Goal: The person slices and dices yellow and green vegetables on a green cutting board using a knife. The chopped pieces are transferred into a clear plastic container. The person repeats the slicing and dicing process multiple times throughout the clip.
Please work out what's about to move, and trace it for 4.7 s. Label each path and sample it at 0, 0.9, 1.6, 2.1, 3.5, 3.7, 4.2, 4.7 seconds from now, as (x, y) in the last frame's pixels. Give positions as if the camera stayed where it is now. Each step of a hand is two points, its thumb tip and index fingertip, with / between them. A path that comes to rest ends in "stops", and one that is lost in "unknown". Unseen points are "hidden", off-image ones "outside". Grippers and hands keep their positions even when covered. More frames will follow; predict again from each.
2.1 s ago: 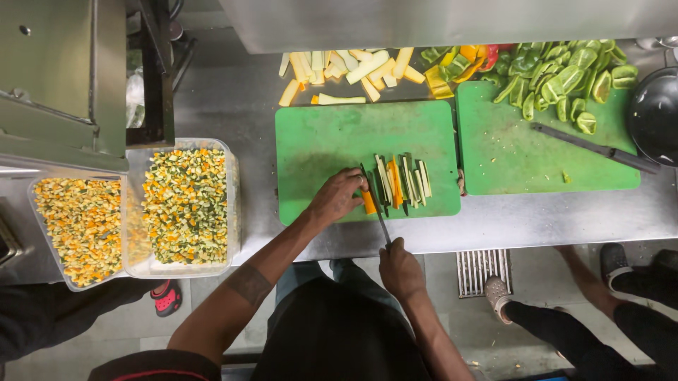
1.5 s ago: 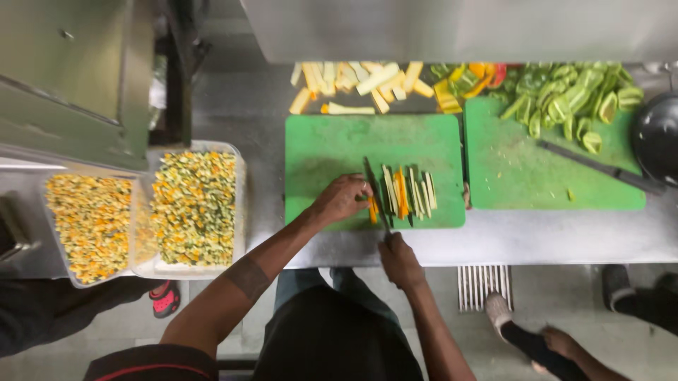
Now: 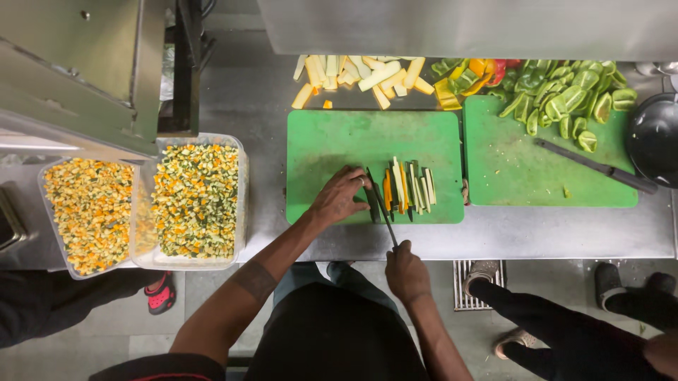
black-handled kitchen knife: (386, 217) (385, 203) (387, 207) (386, 213) (393, 210) (397, 212) (428, 152) (384, 148)
bunch of cut yellow and green zucchini: (410, 188) (410, 188) (410, 188) (410, 188) (410, 188) (407, 181) (397, 184) (385, 183)
long green zucchini slice: (372, 199) (378, 179) (378, 179) (378, 179) hidden hidden hidden hidden
yellow zucchini slice: (302, 96) (302, 96) (372, 194) (376, 198) (382, 193) (384, 189) hidden hidden
left hand: (366, 208)/(367, 187) (335, 122)/(326, 108) (366, 200)/(357, 193) (369, 206)/(373, 189) (368, 197)/(382, 191) (365, 183)/(392, 154) (357, 199)/(424, 161) (375, 196)/(385, 162)
right hand: (388, 252)/(400, 251) (384, 239)/(394, 238) (387, 243)/(393, 248) (383, 249)/(397, 246) (387, 238)/(395, 238) (393, 237)/(402, 237) (384, 200)/(429, 175) (387, 199)/(401, 166)

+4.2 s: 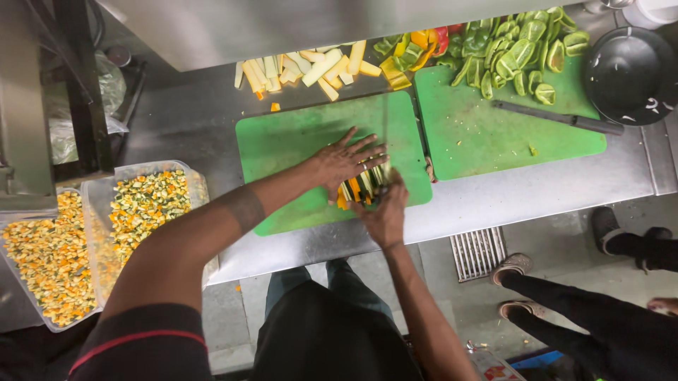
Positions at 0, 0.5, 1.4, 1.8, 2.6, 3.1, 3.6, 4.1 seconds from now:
black-handled kitchen knife: (387, 148) (341, 153) (385, 150) (381, 156) (356, 161) (355, 156) (369, 194) (358, 193)
bunch of cut yellow and green zucchini: (363, 185) (351, 186) (340, 195) (342, 196) (340, 193) (339, 191) (338, 194) (338, 196)
left hand: (325, 207)/(386, 158) (345, 200)/(348, 165) (350, 210)/(335, 176) (352, 216)/(335, 177) (345, 214)/(342, 170) (342, 208)/(339, 193) (337, 213)/(335, 196) (336, 212)/(330, 202)
right hand: (351, 204)/(392, 172) (353, 203)/(361, 167) (356, 181)/(350, 164) (365, 184)/(360, 171) (350, 198)/(350, 175) (353, 194)/(355, 175) (369, 227)/(375, 230) (358, 221)/(373, 223)

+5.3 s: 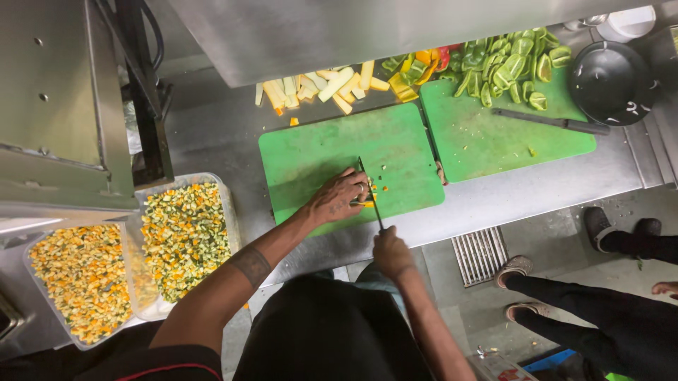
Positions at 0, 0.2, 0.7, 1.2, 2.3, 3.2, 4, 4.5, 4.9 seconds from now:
black-handled kitchen knife: (376, 206) (373, 194) (374, 192) (370, 197) (364, 197) (357, 199) (348, 201) (344, 203) (342, 203)
left hand: (359, 209)/(355, 203) (358, 208)/(354, 203) (356, 209)/(354, 197) (356, 209)/(353, 198) (349, 216)/(346, 201) (342, 210)/(340, 202) (336, 212)/(334, 207) (331, 213)/(330, 206) (328, 212)/(326, 204)
right hand: (373, 237)/(386, 231) (372, 236)/(380, 232) (379, 227)/(386, 224) (368, 239)/(374, 234) (365, 236)/(373, 230) (359, 233)/(368, 228) (350, 238)/(356, 232) (349, 238)/(359, 235) (348, 247)/(350, 244)

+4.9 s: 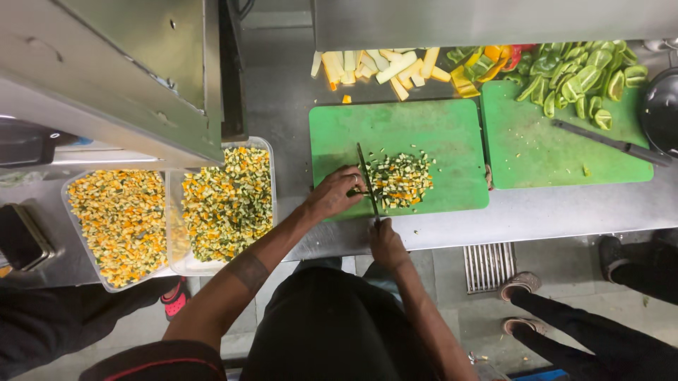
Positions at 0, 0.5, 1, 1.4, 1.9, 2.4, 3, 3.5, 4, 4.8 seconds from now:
black-handled kitchen knife: (372, 193) (372, 198) (413, 212) (448, 184) (479, 188) (462, 177) (282, 190) (321, 216) (276, 225) (410, 240)
bunch of cut yellow and green zucchini: (399, 180) (399, 184) (395, 180) (413, 180) (435, 171) (430, 161) (437, 162) stops
left hand: (362, 199)/(362, 190) (359, 199)/(359, 193) (388, 205)/(362, 157) (433, 211)/(409, 147) (463, 190)/(439, 135) (478, 204)/(471, 162) (330, 246)/(302, 231) (241, 282)/(223, 272) (229, 285)/(214, 273) (374, 69)/(347, 35)
right hand: (371, 237)/(373, 235) (374, 231)/(383, 228) (411, 232)/(421, 230) (449, 228)/(457, 229) (480, 211)/(488, 210) (473, 213)/(484, 200) (324, 201)/(317, 183) (368, 224)/(357, 207) (316, 225)/(322, 231) (441, 271)/(427, 272)

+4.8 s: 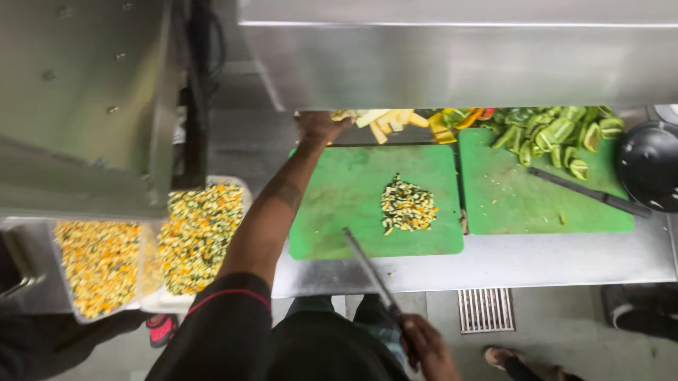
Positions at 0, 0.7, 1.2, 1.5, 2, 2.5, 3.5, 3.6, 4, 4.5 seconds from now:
black-handled kitchen knife: (381, 288) (394, 298) (394, 295) (394, 295) (390, 294) (410, 302) (386, 256) (384, 254) (386, 249) (378, 253)
green zucchini slice: hidden hidden (291, 128) (308, 154) (336, 183) (342, 188) (357, 247) (363, 251) (365, 242) (365, 243)
green zucchini slice: hidden hidden hidden (305, 154) (326, 194) stops
green zucchini slice: hidden hidden hidden (297, 153) (322, 191) (321, 193) stops
yellow zucchini slice: hidden hidden hidden (304, 180) (310, 186) (311, 191) (312, 202) stops
yellow zucchini slice: hidden hidden hidden hidden (305, 189) (301, 203) stops
left hand: (352, 120)/(328, 89) (336, 126)/(333, 104) (301, 132)/(287, 125) (311, 152)/(304, 152) (316, 180)/(311, 171) (343, 201)/(350, 178) (355, 252)/(361, 238) (359, 249)/(363, 236) (362, 245)/(364, 232) (364, 242)/(364, 228)
right hand: (410, 324)/(398, 323) (392, 330)/(399, 320) (389, 333)/(390, 321) (388, 333)/(387, 322) (383, 337)/(382, 322) (399, 338)/(396, 336) (392, 298)/(380, 293) (389, 292)/(380, 290) (381, 286)/(396, 282) (376, 295)/(379, 292)

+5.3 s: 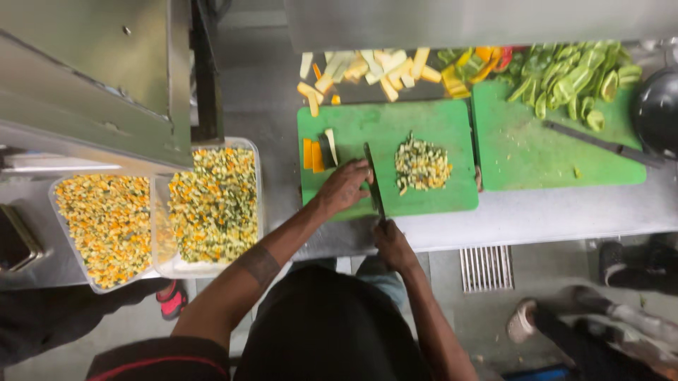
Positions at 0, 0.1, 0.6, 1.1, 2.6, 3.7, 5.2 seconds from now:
black-handled kitchen knife: (377, 193) (384, 191) (377, 210) (386, 203) (375, 212) (375, 210) (366, 209)
green zucchini slice: (331, 147) (331, 147) (350, 169) (369, 191) (374, 193) stops
yellow zucchini slice: (317, 157) (317, 157) (317, 157) (317, 157) (353, 182) (365, 206) (368, 191)
yellow zucchini slice: (307, 153) (307, 153) (307, 153) (307, 153) (307, 153) (307, 153) (331, 171)
left hand: (370, 200)/(369, 184) (358, 182)/(358, 164) (336, 143)/(339, 135) (363, 195)/(360, 180) (354, 185)/(355, 174) (360, 207)/(361, 197) (333, 179)/(334, 168)
right hand: (375, 229)/(379, 234) (385, 229)/(387, 234) (375, 242)/(381, 245) (383, 247)/(384, 239) (375, 248)/(381, 253) (379, 246)/(389, 246) (366, 244)/(375, 249)

